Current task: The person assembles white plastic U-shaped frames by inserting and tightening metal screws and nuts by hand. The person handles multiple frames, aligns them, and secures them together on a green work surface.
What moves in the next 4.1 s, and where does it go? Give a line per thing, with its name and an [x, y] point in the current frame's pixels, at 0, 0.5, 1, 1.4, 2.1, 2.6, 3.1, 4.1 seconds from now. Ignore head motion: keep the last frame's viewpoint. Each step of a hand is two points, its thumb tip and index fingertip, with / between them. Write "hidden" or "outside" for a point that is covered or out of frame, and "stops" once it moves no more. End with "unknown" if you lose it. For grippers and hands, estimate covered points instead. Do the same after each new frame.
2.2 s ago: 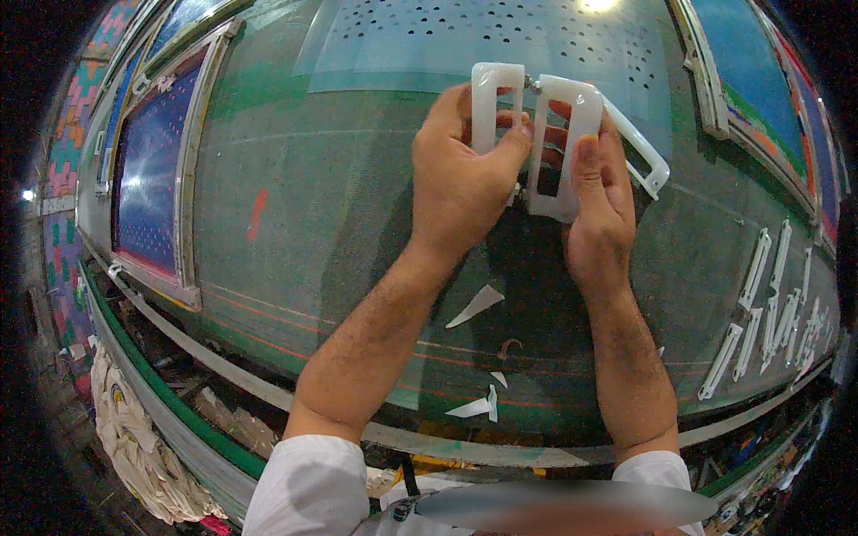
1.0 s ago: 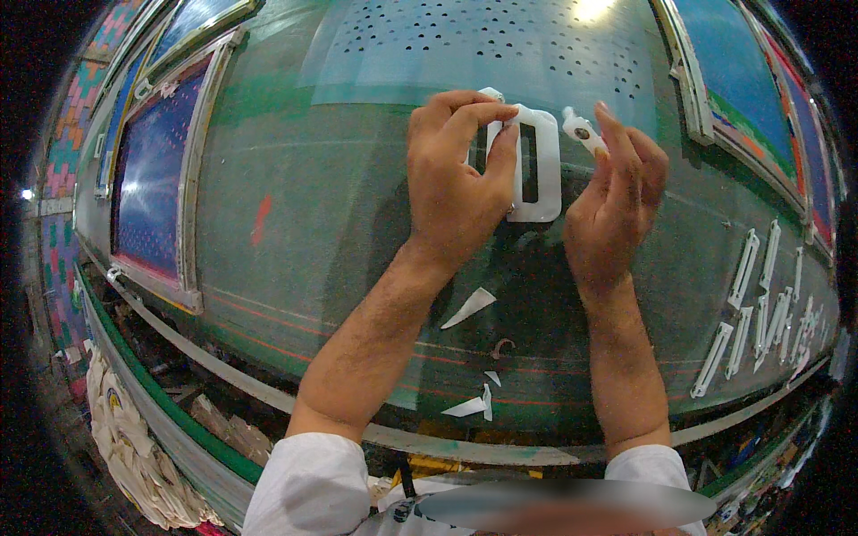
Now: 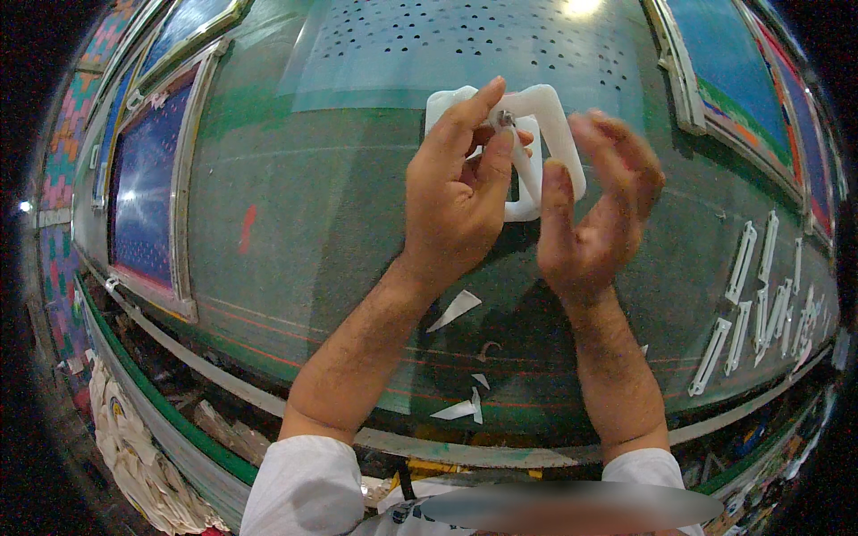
white plastic handle frame: [539, 147] [520, 178] [530, 179] [536, 175] [531, 176] [526, 177] [525, 178] [605, 154]
small metal screw: hidden [505, 235] [521, 238] [526, 235] [524, 233] [521, 238] [516, 240] hidden
left hand: [503, 144]/[500, 91] [491, 136]/[497, 104] [489, 136]/[491, 122] [512, 149]/[498, 126] [504, 141]/[495, 106] [476, 114]/[474, 107] [478, 108]/[502, 110] [531, 197]/[557, 180]
right hand: [549, 158]/[572, 109] [499, 198]/[508, 116] [511, 215]/[507, 129] [525, 203]/[514, 129] [519, 206]/[508, 132] [513, 212]/[502, 127] [513, 199]/[511, 110] [628, 140]/[621, 103]

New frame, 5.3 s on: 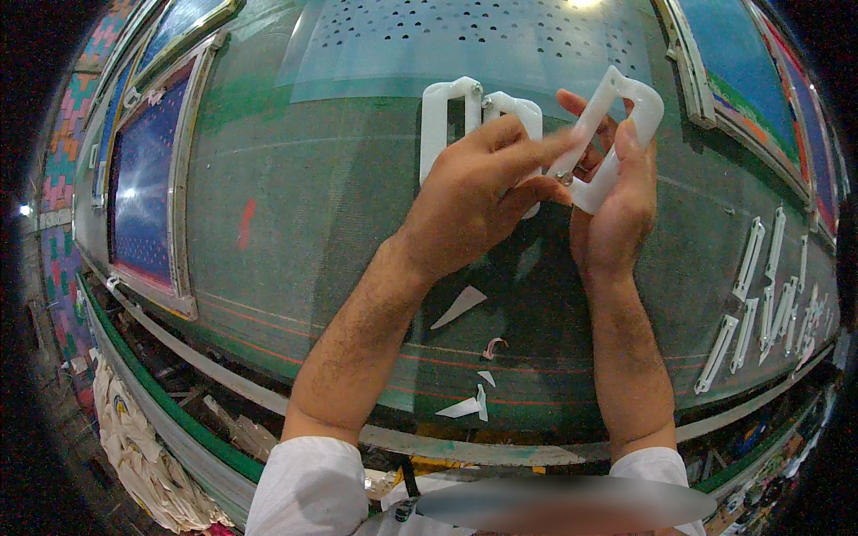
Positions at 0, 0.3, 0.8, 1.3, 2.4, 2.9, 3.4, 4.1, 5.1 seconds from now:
white plastic handle frame: [606, 139] [605, 140] [603, 141] [602, 142] [591, 143] [624, 146] [617, 143] [614, 145] [627, 150]
left hand: [560, 194]/[562, 159] [560, 194]/[561, 168] [555, 197]/[565, 153] [558, 201]/[566, 171] [542, 160]/[533, 143] [535, 138]/[549, 158] [550, 153]/[556, 152] [543, 154]/[546, 146] [569, 195]/[539, 177]
right hand: [635, 121]/[613, 93] [634, 122]/[610, 92] [634, 122]/[608, 90] [630, 119]/[605, 88] [613, 125]/[592, 92] [661, 137]/[641, 92] [648, 132]/[627, 89] [654, 141]/[626, 98] [659, 166]/[636, 108]

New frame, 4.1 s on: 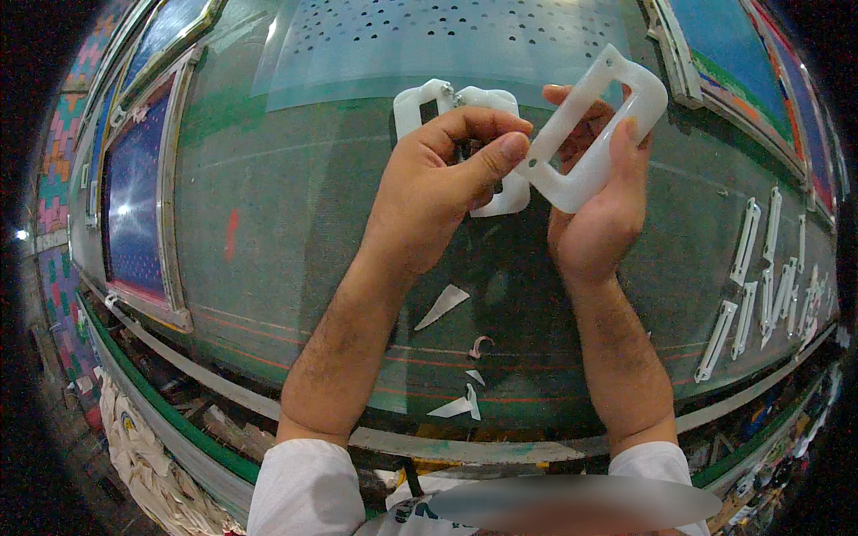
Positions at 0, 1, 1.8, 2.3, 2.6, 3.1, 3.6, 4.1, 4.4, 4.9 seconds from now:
white plastic handle frame: [593, 130] [606, 135] [581, 108] [553, 97] [552, 100] [580, 97] [565, 100] [563, 96] [568, 92] [570, 90]
small metal screw: hidden [535, 171] [518, 131] [518, 123] [505, 126] [537, 109] [521, 119] [515, 123] stops
left hand: [516, 144]/[521, 136] [547, 185]/[516, 169] [445, 101]/[464, 84] [467, 100]/[485, 95] [467, 103]/[488, 94] [468, 122]/[465, 101] [482, 135]/[476, 112] [478, 108]/[479, 104] [492, 121]/[494, 110] [484, 123]/[489, 114]
right hand: [634, 124]/[603, 81] [640, 149]/[613, 90] [534, 135]/[600, 78] [535, 129]/[589, 71] [523, 135]/[582, 69] [558, 120]/[607, 70] [537, 128]/[593, 73] [533, 130]/[601, 68] [529, 130]/[611, 69] [526, 134]/[613, 67]

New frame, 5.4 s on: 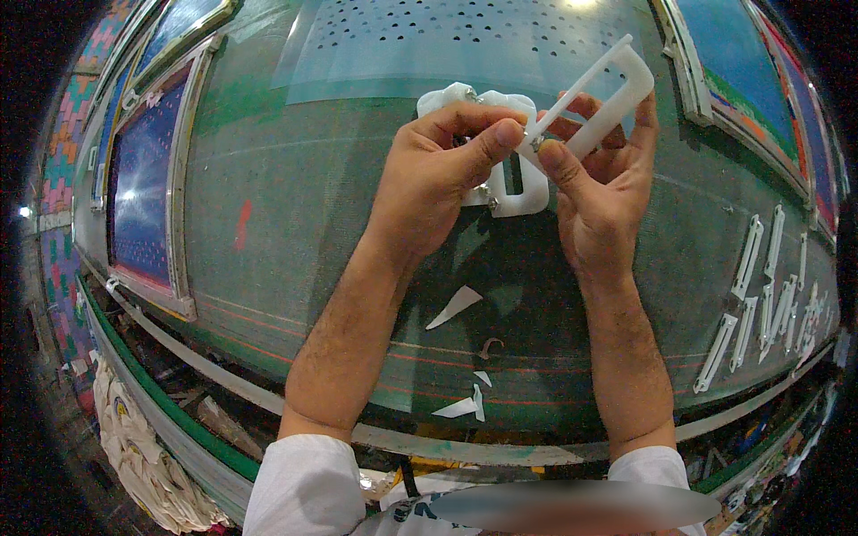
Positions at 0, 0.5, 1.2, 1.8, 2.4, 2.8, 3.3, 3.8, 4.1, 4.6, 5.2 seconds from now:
left hand: [509, 128]/[517, 123] [508, 120]/[518, 123] [509, 116]/[521, 132] [510, 128]/[523, 123] [514, 129]/[525, 118] [513, 127]/[518, 122] [515, 130]/[514, 131] [515, 132]/[527, 126] [522, 131]/[529, 123] [519, 139]/[522, 113] [530, 146]/[529, 122]
right hand: [545, 146]/[632, 81] [546, 148]/[628, 81] [550, 146]/[623, 79] [554, 142]/[614, 79] [549, 141]/[597, 78] [545, 144]/[605, 76] [539, 144]/[610, 80] [541, 143]/[613, 84] [542, 142]/[609, 79] stops

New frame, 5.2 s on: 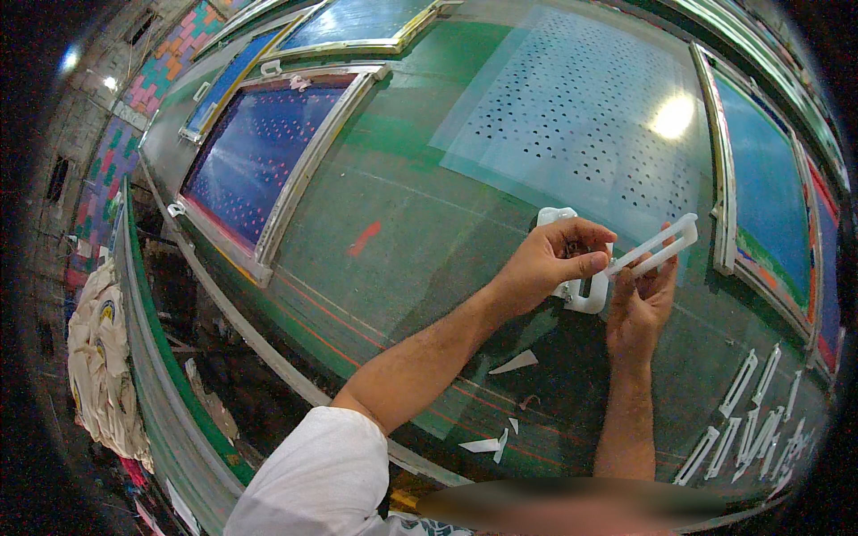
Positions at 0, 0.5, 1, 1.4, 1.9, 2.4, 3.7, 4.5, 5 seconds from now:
white plastic handle frame: [656, 248] [653, 247] [639, 244] [626, 251] [606, 274] [613, 270] [617, 276] [625, 260] [614, 261]
small metal screw: hidden hidden hidden hidden [587, 224] [554, 219] [545, 202] [572, 215] [603, 229]
small metal screw: hidden hidden [603, 269] [591, 277] [592, 328] hidden [607, 330] [592, 293] [588, 302]
small metal nut: hidden hidden [599, 267] [587, 274] [588, 328] hidden hidden hidden hidden
left hand: [605, 266]/[608, 250] [605, 261]/[606, 248] [562, 207]/[580, 201] [564, 202]/[586, 204] [578, 223]/[593, 212] [539, 203]/[554, 196] [539, 189]/[546, 194] [563, 205]/[570, 207] [588, 221]/[593, 224]
right hand: [622, 268]/[664, 230] [616, 268]/[655, 229] [612, 270]/[645, 228] [604, 275]/[634, 225] [608, 270]/[603, 243] [614, 265]/[612, 242] [632, 268]/[619, 236] [616, 257]/[629, 240] [602, 262]/[611, 242]

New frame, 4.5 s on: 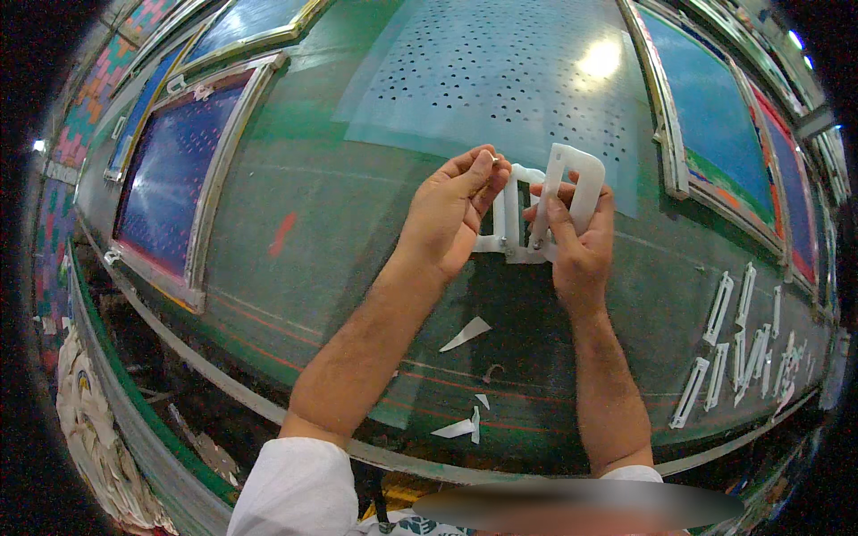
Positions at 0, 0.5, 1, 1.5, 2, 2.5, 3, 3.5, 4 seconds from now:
white plastic handle frame: [566, 198] [553, 202] [544, 208] [548, 217] [561, 218] stops
small metal screw: [496, 161] [533, 169] [527, 170] [522, 171] [554, 171] [541, 172] stops
small metal screw: [535, 241] [533, 252] [530, 264] [528, 276] [556, 279] [543, 274] stops
small metal nut: hidden hidden hidden [525, 274] [553, 279] [539, 274] stops
left hand: [483, 152]/[493, 153] [513, 162]/[520, 166] [520, 167]/[499, 161] [502, 162]/[509, 165] [508, 164]/[515, 160] [521, 173]/[529, 160] [524, 176]/[530, 169] [524, 170]/[530, 176] [527, 173]/[524, 178]
right hand: [555, 197]/[567, 177] [539, 205]/[546, 182] [528, 216]/[540, 185] [518, 229]/[545, 179] [547, 229]/[562, 171] [532, 231]/[553, 173] stops

